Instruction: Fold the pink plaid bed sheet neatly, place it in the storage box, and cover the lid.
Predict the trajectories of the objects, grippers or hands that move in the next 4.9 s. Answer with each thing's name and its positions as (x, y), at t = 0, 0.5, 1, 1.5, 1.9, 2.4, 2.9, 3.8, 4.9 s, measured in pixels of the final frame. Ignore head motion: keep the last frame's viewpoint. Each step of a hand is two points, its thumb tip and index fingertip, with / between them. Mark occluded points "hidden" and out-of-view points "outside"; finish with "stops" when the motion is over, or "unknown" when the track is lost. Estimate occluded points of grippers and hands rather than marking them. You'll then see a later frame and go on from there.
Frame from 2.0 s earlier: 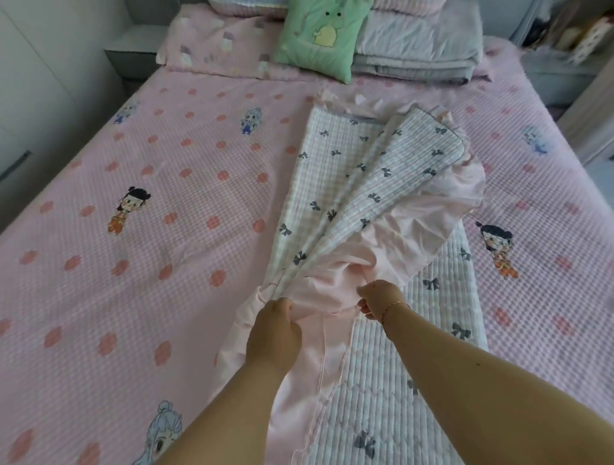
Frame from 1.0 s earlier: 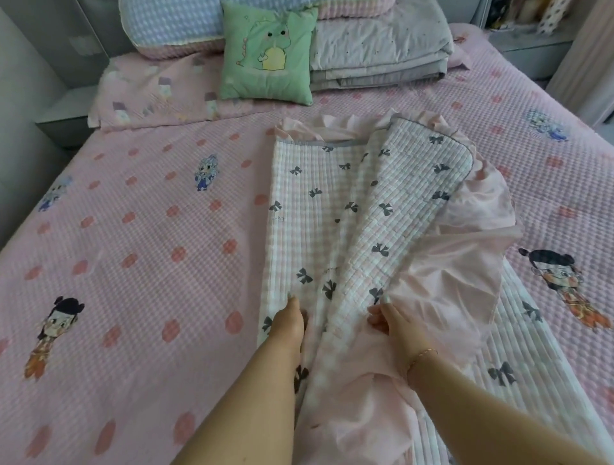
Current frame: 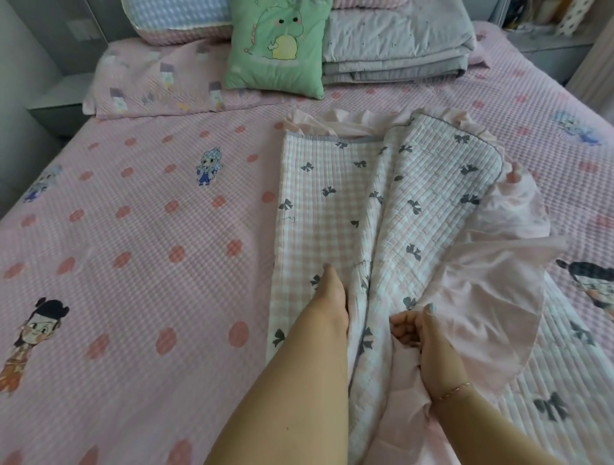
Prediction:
pink plaid bed sheet with bows: (413, 297) (406, 293) (397, 291) (389, 269) (380, 240) (382, 220) (384, 216) (383, 214) (374, 211)
left hand: (331, 262)/(368, 283) (301, 260)/(296, 256) (323, 294)/(313, 268) (310, 277)/(293, 252) (309, 242)/(296, 225) (326, 220)/(332, 231) (320, 194)/(347, 204) (333, 181)/(363, 197) (289, 165)/(292, 170)
right hand: (432, 307)/(389, 322) (391, 303)/(363, 323) (366, 295)/(342, 298) (335, 270)/(331, 253) (331, 246)/(332, 225) (338, 216)/(348, 201) (349, 212)/(358, 200) (352, 214)/(361, 201) (351, 215)/(357, 205)

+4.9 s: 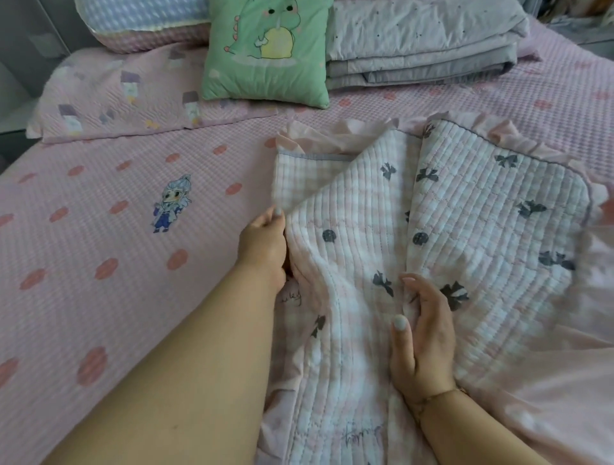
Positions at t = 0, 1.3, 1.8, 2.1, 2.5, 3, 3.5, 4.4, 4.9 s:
pink plaid bed sheet with bows: (441, 288) (440, 296) (417, 246) (401, 245) (405, 236) (402, 221) (397, 218) (392, 219) (402, 229)
left hand: (283, 203)/(289, 210) (315, 282)/(294, 247) (303, 246)/(281, 221) (305, 232)/(290, 223) (312, 200)/(319, 215) (294, 166)/(318, 183) (315, 170)/(347, 201) (303, 165)/(301, 156) (322, 192)/(315, 179)
right hand: (407, 307)/(406, 274) (371, 290)/(359, 261) (335, 248)/(329, 223) (331, 235)/(324, 217) (349, 226)/(344, 206) (355, 225)/(354, 203) (355, 226)/(356, 207) (356, 226)/(361, 212) (357, 227)/(359, 212)

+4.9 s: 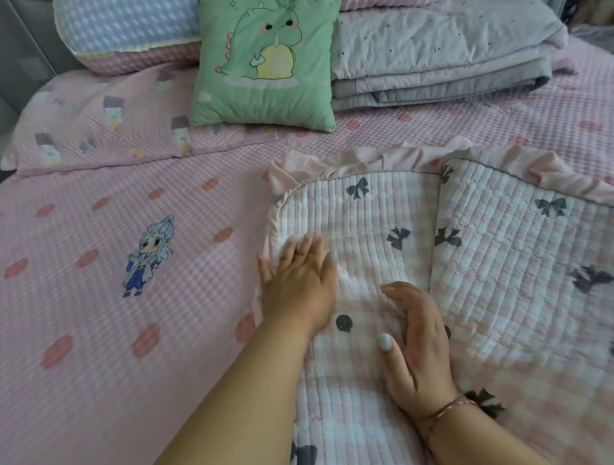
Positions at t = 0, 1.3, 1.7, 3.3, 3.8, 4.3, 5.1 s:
pink plaid bed sheet with bows: (446, 312) (482, 351) (516, 386) (412, 345) (381, 349) (405, 363) (409, 387)
left hand: (333, 250)/(323, 228) (337, 351)/(316, 323) (338, 353)/(315, 318) (277, 356)/(278, 314) (260, 351)/(266, 313) (262, 346)/(268, 309) (245, 405)/(251, 355)
right hand: (388, 322)/(385, 285) (368, 294)/(358, 301) outside (365, 211)/(360, 233) (309, 237)/(295, 239) (283, 349)/(306, 295) (303, 339)/(324, 343)

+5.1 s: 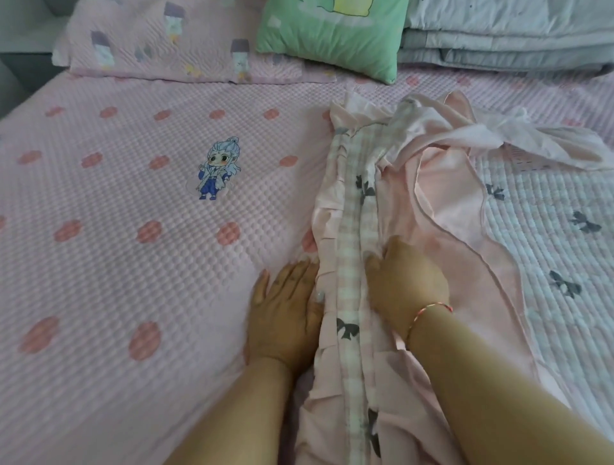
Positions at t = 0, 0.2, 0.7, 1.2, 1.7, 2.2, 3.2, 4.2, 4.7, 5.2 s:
pink plaid bed sheet with bows: (456, 292) (447, 291) (458, 312) (485, 391) outside hidden hidden hidden hidden hidden
left hand: (319, 290)/(315, 261) (313, 288)/(310, 268) (312, 288)/(310, 269) (302, 330)/(304, 301) outside unknown
right hand: (371, 249)/(384, 257) (337, 239)/(342, 244) (351, 324)/(349, 292) (359, 314)/(351, 291) outside unknown

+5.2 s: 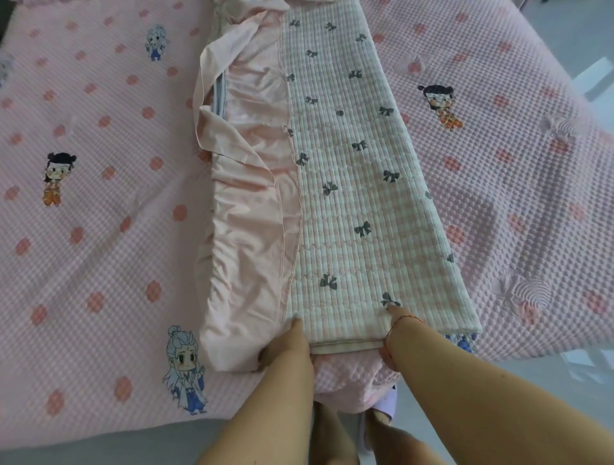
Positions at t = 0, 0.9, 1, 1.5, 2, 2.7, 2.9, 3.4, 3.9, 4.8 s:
pink plaid bed sheet with bows: (321, 187) (294, 116) (288, 104) (293, 72) (298, 69) (297, 88) (298, 87) (296, 85) (296, 84) (317, 94)
left hand: (295, 309)/(286, 346) (241, 187)/(230, 201) (237, 161)/(231, 172) (234, 56)/(235, 68) outside/(247, 1) (246, 105)/(227, 94) (245, 105)/(227, 97) (291, 131)/(279, 128) (277, 126)/(276, 159) (273, 140)/(258, 158)
right hand: (386, 302)/(389, 319) (387, 157)/(391, 164) (387, 130)/(383, 145) (363, 14)/(360, 25) outside (330, 89)/(331, 79) (324, 95)/(333, 86) (327, 127)/(332, 126) (346, 128)/(341, 138) (406, 122)/(418, 139)

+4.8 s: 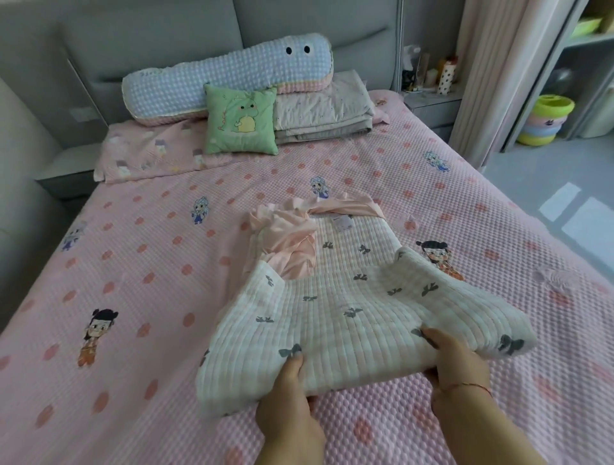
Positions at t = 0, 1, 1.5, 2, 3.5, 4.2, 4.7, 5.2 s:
pink plaid bed sheet with bows: (341, 302) (323, 227) (322, 238) (319, 246) (391, 321) (529, 322) outside outside
left hand: (308, 350)/(293, 359) (293, 200)/(287, 195) (297, 242)/(282, 230) (282, 241)/(249, 243) (308, 304)/(315, 307) (415, 268)/(411, 263) (567, 286)/(576, 288) outside
right hand: (417, 326)/(430, 334) (372, 213)/(374, 206) (353, 235)/(355, 222) (356, 230)/(378, 214) (466, 288)/(486, 288) outside outside unknown

